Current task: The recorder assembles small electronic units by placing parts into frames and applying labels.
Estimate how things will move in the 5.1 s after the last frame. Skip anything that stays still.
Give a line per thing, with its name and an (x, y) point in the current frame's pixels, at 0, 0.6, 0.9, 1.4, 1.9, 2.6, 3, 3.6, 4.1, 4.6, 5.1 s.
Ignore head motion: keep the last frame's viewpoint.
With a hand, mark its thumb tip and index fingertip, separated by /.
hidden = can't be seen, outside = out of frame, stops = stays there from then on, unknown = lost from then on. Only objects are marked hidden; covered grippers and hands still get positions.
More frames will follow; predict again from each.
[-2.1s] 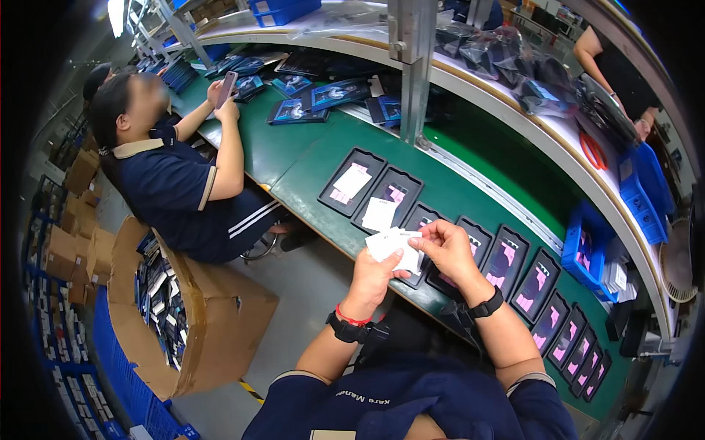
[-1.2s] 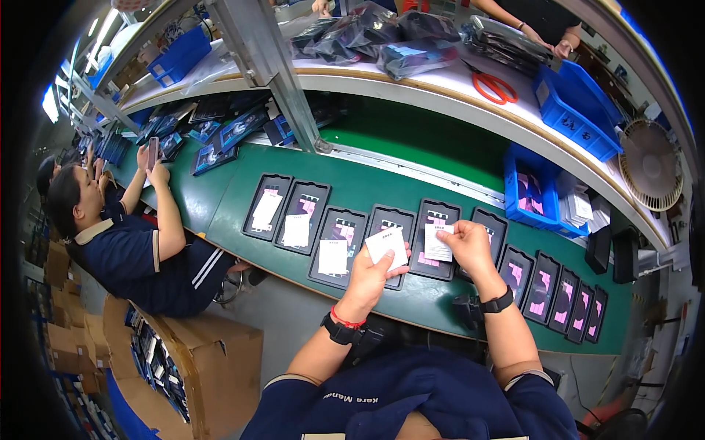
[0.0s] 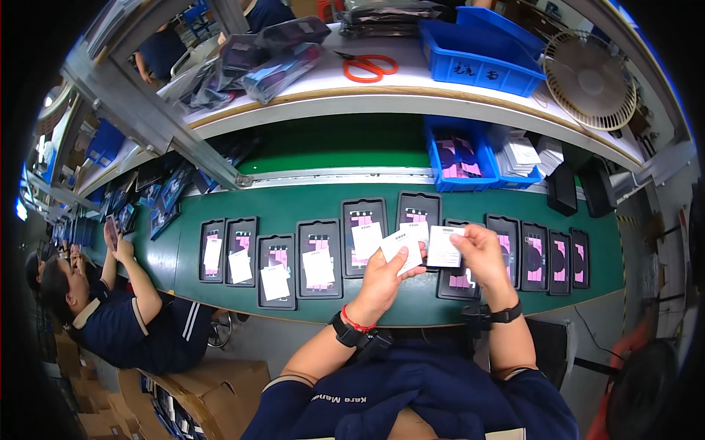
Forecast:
stack of white cards: (401, 251) (452, 248) (477, 239) (512, 241) (528, 243) (542, 234) (549, 241) (552, 244) (553, 241) (560, 242) (539, 161)
white printed card: (445, 246) (437, 251) (434, 252) (428, 255) stops
white printed card: hidden (451, 250) (501, 248) hidden hidden hidden hidden hidden hidden hidden (477, 242)
white printed card: hidden hidden hidden (493, 252) (519, 260) (513, 254) stops
white printed card: hidden hidden hidden hidden hidden hidden hidden hidden (533, 254) (536, 256) (583, 259)
left hand: (408, 248)/(414, 238) (467, 252)/(465, 242) (483, 244)/(485, 235) (523, 244)/(524, 240) (533, 246)/(533, 240) (550, 238)/(549, 233) (558, 250)/(557, 243) (554, 242)/(555, 234) (556, 242)/(557, 237) (561, 243)/(562, 240) (545, 161)/(540, 156)
right hand: (450, 239)/(449, 242) (478, 249)/(485, 251) (525, 236)/(527, 230) (539, 244)/(534, 246) (558, 246)/(559, 244) (585, 246)/(592, 241) (558, 242)/(560, 244) (562, 250)/(566, 240) (564, 251)/(570, 247) (569, 251)/(572, 254) (597, 257)/(608, 251)

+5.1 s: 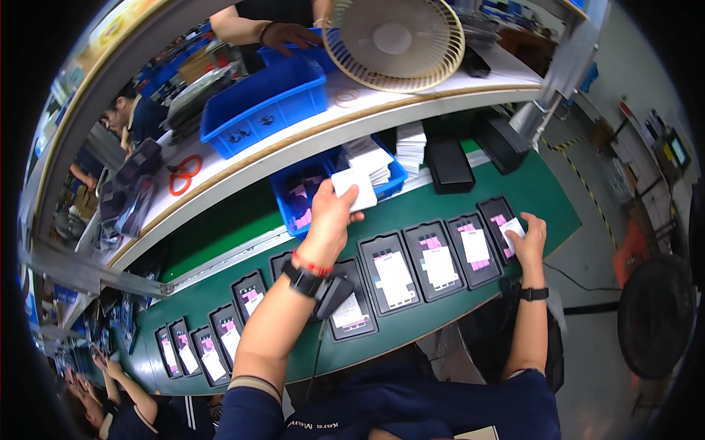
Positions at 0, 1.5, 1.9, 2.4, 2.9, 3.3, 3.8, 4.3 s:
white printed card: (511, 231) (491, 244) stops
left hand: (358, 185)/(355, 181) (285, 377)/(263, 367) (292, 396)/(258, 377) (280, 395)/(246, 379) (198, 370)/(187, 349) (202, 363)/(192, 341) (196, 366)/(186, 341) (189, 378)/(177, 351)
right hand: (512, 234)/(524, 219) (512, 285)/(512, 281) (504, 302)/(504, 296) (503, 310)/(502, 305) (497, 276)/(495, 272) (497, 281)/(495, 278) (496, 283)/(493, 280) (489, 288)/(487, 284)

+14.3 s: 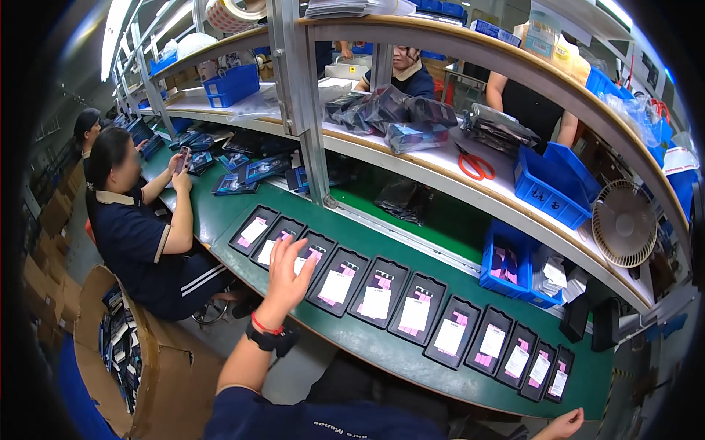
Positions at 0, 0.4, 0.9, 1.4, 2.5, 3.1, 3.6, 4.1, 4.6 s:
part in silver anti-static bag: hidden hidden (371, 187) (279, 192) (247, 218) (250, 215) hidden hidden hidden
part in silver anti-static bag: hidden hidden hidden (356, 186) (265, 221) stops
part in silver anti-static bag: hidden hidden hidden hidden hidden (379, 179) (347, 172) (270, 227) hidden
part in silver anti-static bag: hidden hidden hidden hidden hidden hidden hidden (331, 191) (348, 197)
left hand: (311, 259)/(299, 240) (357, 213)/(371, 190) (359, 191)/(369, 178) (262, 210)/(275, 199) (239, 235)/(246, 228) (369, 202)/(383, 182) (325, 202)/(337, 190) (290, 300)/(292, 268) unknown
right hand: (586, 406)/(585, 407) (504, 270)/(507, 267) (392, 201)/(393, 201) (363, 210)/(358, 187) (250, 262)/(267, 247) (396, 207)/(394, 179) (380, 212)/(369, 185) (345, 217)/(343, 194) (353, 205)/(353, 199)

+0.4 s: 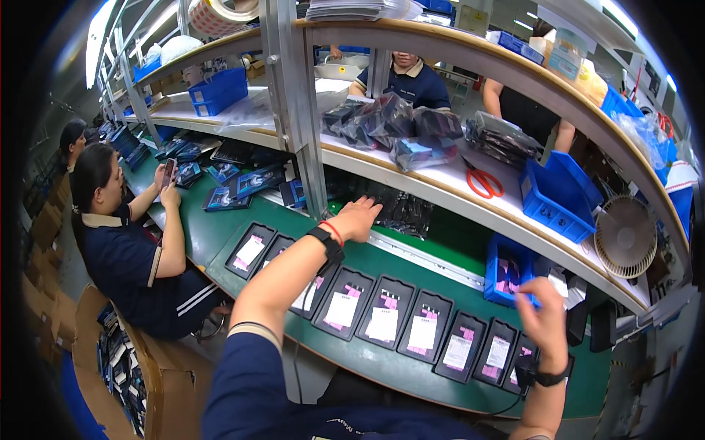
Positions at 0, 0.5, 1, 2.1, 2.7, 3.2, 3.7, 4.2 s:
part in silver anti-static bag: hidden (378, 201) (282, 216) (248, 239) (250, 236) hidden hidden hidden
part in silver anti-static bag: hidden hidden (365, 203) (269, 249) stops
part in silver anti-static bag: hidden hidden hidden hidden (391, 198) (361, 197) (282, 270) hidden
part in silver anti-static bag: hidden hidden hidden hidden hidden hidden (341, 215) (360, 221)
left hand: (366, 233)/(380, 206) (366, 206)/(376, 191) (265, 237)/(280, 225) (241, 259)/(248, 250) (377, 218)/(391, 196) (333, 224)/(346, 211) (302, 331)/(302, 296) unknown
right hand: (524, 301)/(528, 297) (402, 218)/(404, 217) (371, 226)/(364, 201) (256, 290)/(272, 271) (407, 224)/(403, 192) (390, 228)/(377, 199) (353, 236)/(349, 209) (361, 223)/(360, 215)

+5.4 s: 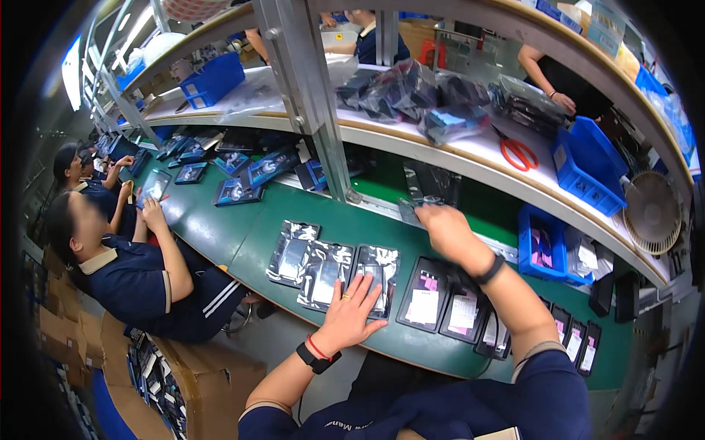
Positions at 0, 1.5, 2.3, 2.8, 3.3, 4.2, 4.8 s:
black plastic tray: (325, 278) (325, 278) (325, 278) (325, 278) (320, 226) hidden hidden
black plastic tray: (373, 283) (390, 252) stops
black plastic tray: (463, 310) (458, 313) (397, 280) (403, 282) stops
black plastic tray: (495, 330) (495, 330) (495, 330) (495, 330) (495, 330) (512, 295) (431, 275)
black plastic tray: (535, 317) (535, 317) (535, 317) (535, 317) (535, 317) (535, 317) (447, 284)
black plastic tray: (559, 326) (559, 326) (559, 326) (559, 326) (559, 326) (559, 326) (488, 297)
black plastic tray: (575, 342) (575, 342) (575, 342) (575, 342) (575, 342) (575, 342) (518, 316)
black plastic tray: (589, 349) (589, 349) (589, 349) (589, 349) (589, 349) (599, 336) (549, 320)
part in silver anti-static bag: (325, 276) (325, 276) (325, 276) (325, 276) (347, 218) hidden hidden
part in silver anti-static bag: (374, 279) (390, 250) stops
part in silver anti-static bag: (416, 213) (430, 251) stops
part in silver anti-static bag: hidden (458, 306) (393, 277) (402, 280) stops
part in silver anti-static bag: hidden hidden hidden (424, 191) (508, 245) (508, 293) (429, 272)
left hand: (387, 325)/(380, 289) (465, 344)/(469, 310) (422, 314)/(417, 278) (343, 289)/(305, 268) (329, 258)/(305, 236) (496, 345)/(507, 313) (419, 324)/(423, 290)
right hand: (432, 229)/(425, 220) (471, 315)/(476, 311) (455, 207)/(446, 194) (424, 202)/(413, 182) (514, 266)/(513, 243) (605, 341)/(616, 338) (557, 328)/(573, 324)

